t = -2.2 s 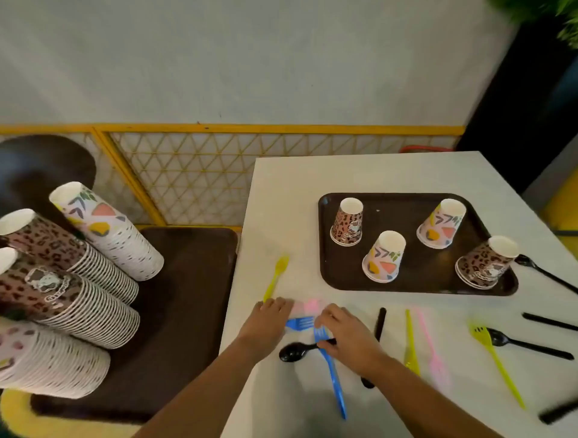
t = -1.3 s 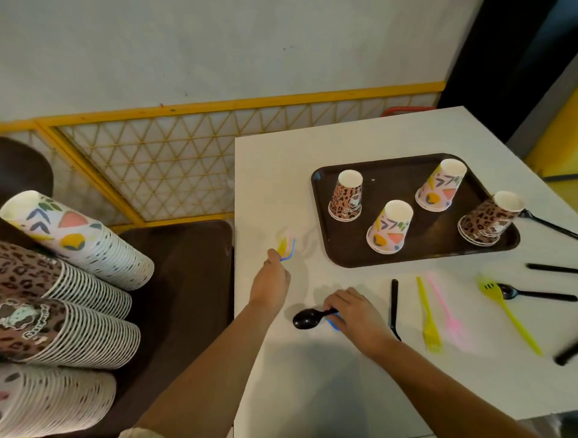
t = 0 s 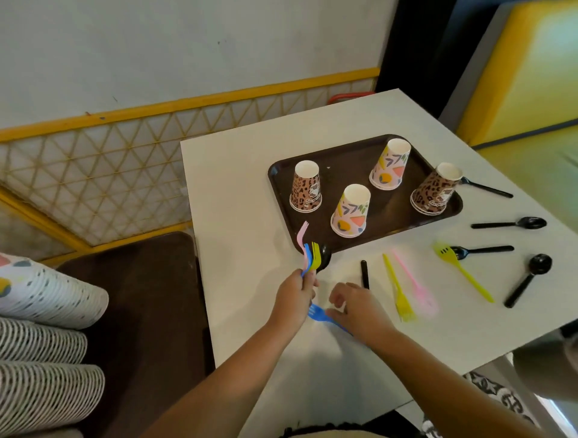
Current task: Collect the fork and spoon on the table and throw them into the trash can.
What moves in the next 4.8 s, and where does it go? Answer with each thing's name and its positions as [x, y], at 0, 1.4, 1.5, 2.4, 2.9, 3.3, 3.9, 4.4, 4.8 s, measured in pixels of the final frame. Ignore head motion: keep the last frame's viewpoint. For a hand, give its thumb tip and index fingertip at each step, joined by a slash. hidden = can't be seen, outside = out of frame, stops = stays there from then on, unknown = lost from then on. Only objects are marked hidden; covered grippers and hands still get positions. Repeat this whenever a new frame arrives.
bunch of colorful plastic cutlery: [311, 256] [325, 271] [321, 277] [361, 252] [357, 249] [376, 244] [408, 234] [435, 238] [444, 232]
blue plastic fork: [331, 321] [348, 261] [343, 265] [397, 238] [390, 234] [414, 230] [445, 220] hidden hidden
black plastic spoon: [365, 275] [365, 301] [363, 301] hidden hidden hidden hidden hidden hidden
yellow plastic fork: [396, 287] [396, 287] [396, 287] [398, 292] [386, 277] [404, 289] [441, 248] [443, 238] [451, 240]
pink plastic fork: [415, 283] [415, 283] [415, 283] [415, 283] [415, 283] [419, 289] [437, 249] [440, 237] [453, 244]
left hand: [312, 270]/[318, 284] [330, 287]/[335, 301] [328, 291]/[334, 300] [378, 262]/[369, 263] [369, 259]/[367, 270] [384, 257]/[382, 269] [422, 246]/[419, 257] [455, 250]/[453, 256] [452, 245]/[456, 253]
right hand: [325, 306]/[329, 297] [361, 299]/[357, 300] [358, 299]/[355, 298] [406, 279]/[384, 282] [411, 264]/[398, 268] [435, 306]/[418, 291] [438, 256]/[433, 268] [450, 265]/[448, 268] [470, 278]/[465, 264]

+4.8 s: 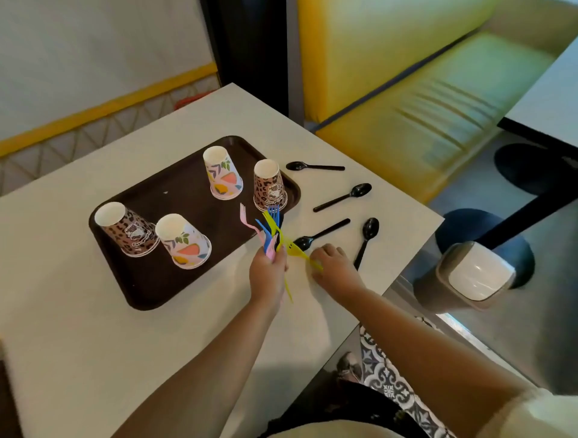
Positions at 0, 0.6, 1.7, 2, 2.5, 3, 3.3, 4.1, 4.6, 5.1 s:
bunch of colorful plastic cutlery: [269, 237] [286, 218] [312, 207] [327, 213] [320, 223] [323, 216] [318, 211] [322, 174] [318, 161] [308, 169]
yellow plastic fork: [305, 256] [310, 223] [350, 194] [370, 214] [354, 217] [343, 212] [335, 205] [340, 166] [337, 148] [329, 154]
black plastic spoon: [322, 233] [321, 234] [347, 198] [374, 219] [362, 228] hidden hidden hidden hidden hidden
black plastic spoon: [343, 197] [343, 197] [343, 197] [343, 197] [343, 197] [343, 197] [343, 197] [342, 196] [335, 175] hidden
left hand: [281, 246]/[284, 254] [295, 231]/[289, 224] [319, 218]/[319, 219] [332, 224]/[335, 227] [330, 232]/[329, 229] [335, 224]/[332, 220] [331, 227]/[328, 218] [322, 189]/[308, 176] [321, 173]/[308, 167] [314, 180]/[298, 175]
right hand: [315, 266]/[311, 253] [323, 237]/[313, 226] [347, 205]/[344, 210] [351, 241]/[371, 229] [353, 237]/[345, 239] [330, 222]/[317, 218] [324, 214]/[312, 214] [338, 189]/[340, 188] [343, 176]/[337, 166] [323, 171]/[322, 166]

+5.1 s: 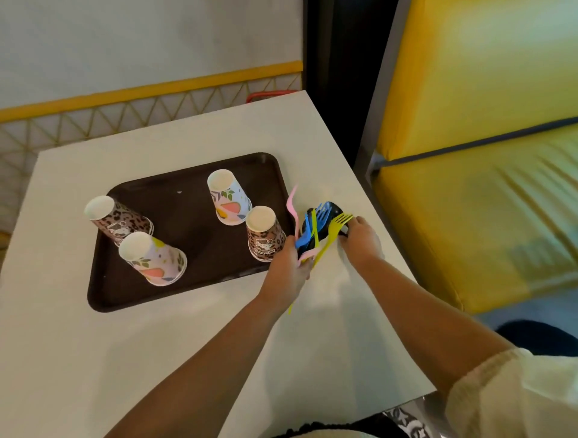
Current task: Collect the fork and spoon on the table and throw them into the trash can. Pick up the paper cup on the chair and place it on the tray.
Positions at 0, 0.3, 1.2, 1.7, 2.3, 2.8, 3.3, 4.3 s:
bunch of colorful plastic cutlery: [313, 233] [321, 240] outside outside outside outside hidden hidden
black plastic spoon: [341, 226] [342, 247] hidden hidden hidden hidden hidden hidden
left hand: [312, 251]/[300, 234] [316, 257]/[310, 243] outside outside outside [509, 431]/[497, 424] outside/[505, 437] [482, 315]/[466, 269]
right hand: [343, 233]/[346, 226] [342, 248]/[349, 246] outside outside outside [506, 434]/[496, 425] outside/[516, 430] [535, 320]/[536, 285]

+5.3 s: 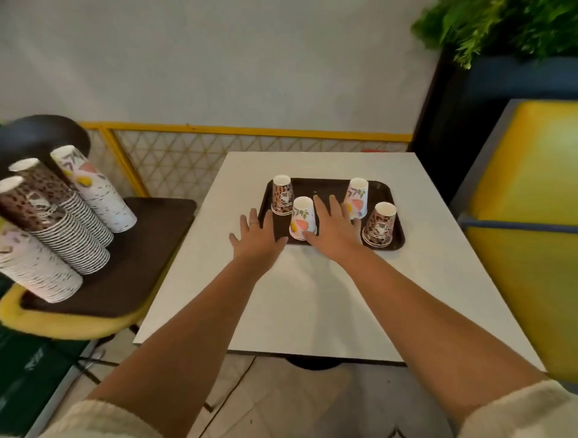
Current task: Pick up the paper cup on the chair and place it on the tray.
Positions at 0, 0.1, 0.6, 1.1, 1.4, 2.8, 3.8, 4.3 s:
tall stack of pink fruit-print paper cups: [34, 264] [34, 264] [34, 264] [34, 264] [34, 264] [100, 231] [280, 201] [283, 202]
left hand: [285, 234]/[268, 208] [267, 231]/[250, 205] [193, 226]/[173, 201] [83, 242]/[57, 219] [29, 257]/outside [118, 277]/[86, 249] [276, 238]/[262, 207] [274, 237]/[265, 210]
right hand: [306, 229]/[319, 193] [283, 228]/[295, 192] [218, 218]/[221, 184] [121, 240]/[120, 211] [49, 236]/[49, 209] [27, 224]/[60, 190] [253, 178]/[274, 161] [266, 173]/[281, 158]

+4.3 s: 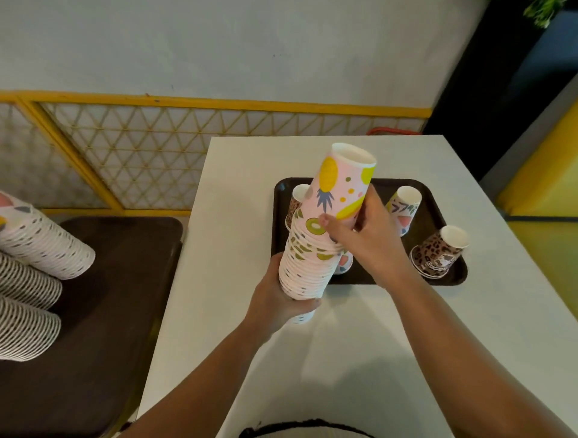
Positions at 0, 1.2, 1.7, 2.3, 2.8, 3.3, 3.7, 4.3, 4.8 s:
tall stack of pink fruit-print paper cups: [318, 235] [294, 247] [304, 243] [315, 245] [299, 248] [305, 246] [310, 246] [301, 253] [301, 247]
short stack of pink fruit-print paper cups: hidden [366, 212] [353, 245] [353, 245] [353, 245] hidden hidden hidden hidden
short stack of pink fruit-print paper cups: hidden hidden hidden [342, 202] [385, 189] [349, 244] stops
short stack of pink fruit-print paper cups: hidden hidden hidden hidden hidden hidden [323, 223] [380, 176] [357, 208]
left hand: [321, 305]/[299, 257] [311, 302]/[284, 258] [315, 297]/[291, 255] [320, 302]/[297, 257] [312, 297]/[287, 254] [317, 293]/[290, 253] [318, 297]/[296, 256] [316, 297]/[289, 254] [317, 291]/[290, 249]
right hand: [315, 219]/[334, 187] [343, 222]/[370, 203] [330, 213]/[341, 185] [323, 210]/[339, 188] [371, 186]/[390, 180] [347, 213]/[362, 192] [308, 239]/[325, 215] [373, 174]/[370, 174] [338, 213]/[369, 188]

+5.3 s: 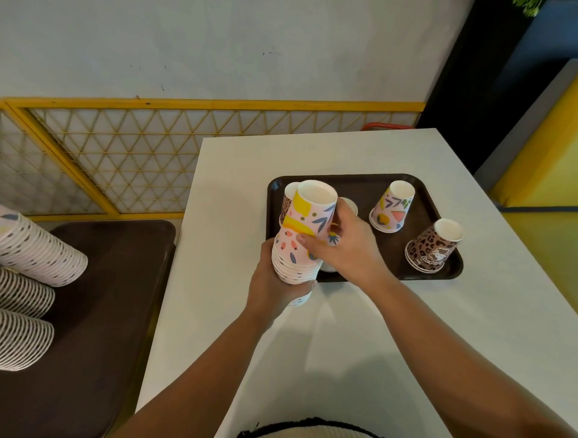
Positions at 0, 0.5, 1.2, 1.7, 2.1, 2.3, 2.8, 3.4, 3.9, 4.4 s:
tall stack of pink fruit-print paper cups: [303, 239] [299, 252] [300, 249] [303, 253] [300, 256] [295, 257] [297, 250] [301, 250] [300, 257] [299, 251]
short stack of pink fruit-print paper cups: [306, 219] [352, 167] [342, 219] [342, 219] [342, 219] [342, 219] hidden hidden hidden hidden
short stack of pink fruit-print paper cups: hidden hidden hidden [311, 223] [356, 159] [369, 150] [343, 214] [343, 214] [343, 214] hidden
short stack of pink fruit-print paper cups: hidden hidden hidden hidden hidden hidden hidden [304, 232] [370, 140] [340, 209]
left hand: [316, 284]/[287, 242] [315, 291]/[290, 250] [319, 286]/[288, 246] [323, 288]/[293, 249] [316, 289]/[290, 250] [313, 289]/[286, 253] [316, 281]/[286, 244] [322, 286]/[290, 245] stops
right hand: [298, 236]/[315, 202] [349, 168]/[363, 153] [323, 215]/[353, 173] [301, 233]/[320, 199] [346, 162]/[374, 141] [350, 158]/[387, 132] [326, 201]/[365, 167] [292, 234]/[311, 193] [353, 142]/[397, 101] [313, 210]/[342, 166]

